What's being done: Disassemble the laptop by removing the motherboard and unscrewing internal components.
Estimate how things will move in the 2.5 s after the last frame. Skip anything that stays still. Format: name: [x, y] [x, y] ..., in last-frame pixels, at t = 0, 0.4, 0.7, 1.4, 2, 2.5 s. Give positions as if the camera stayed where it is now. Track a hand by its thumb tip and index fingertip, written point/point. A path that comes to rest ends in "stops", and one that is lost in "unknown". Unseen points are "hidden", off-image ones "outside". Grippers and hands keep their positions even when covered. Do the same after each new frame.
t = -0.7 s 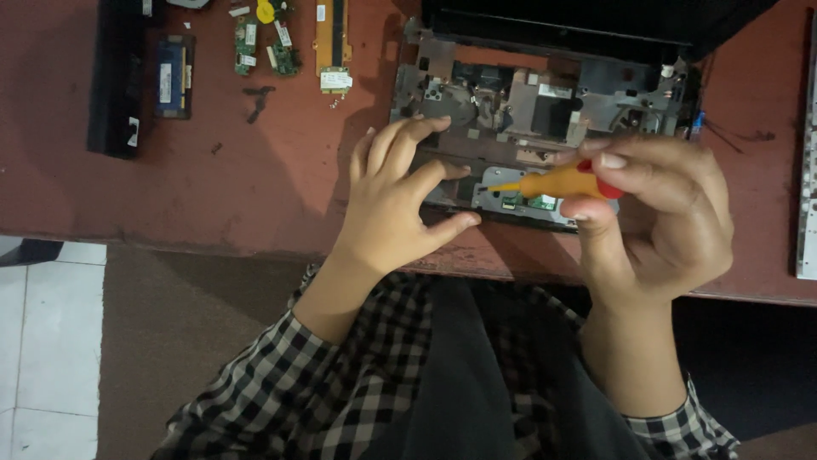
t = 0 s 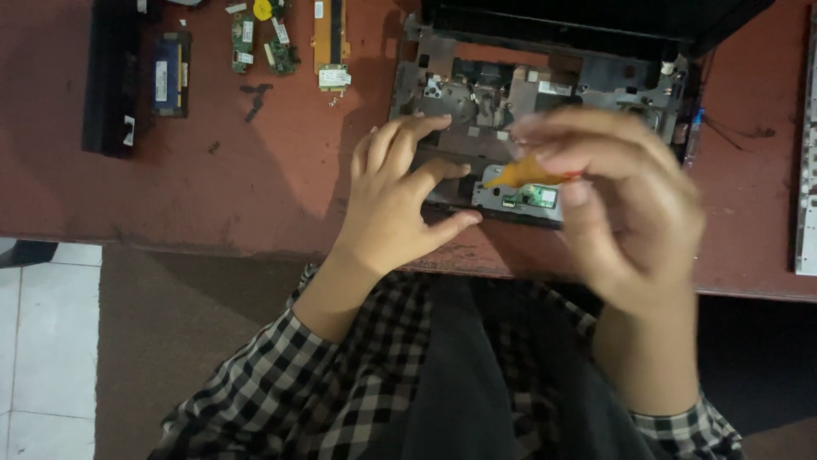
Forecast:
yellow screwdriver with red cap: [534, 171] [528, 182] [523, 177] [506, 188] [501, 179] [504, 174]
right hand: [570, 174]/[541, 158] [489, 184]/[499, 160] [542, 177]/[506, 152] [498, 201]/[498, 168] [501, 187]/[508, 160] [517, 176]/[511, 145]

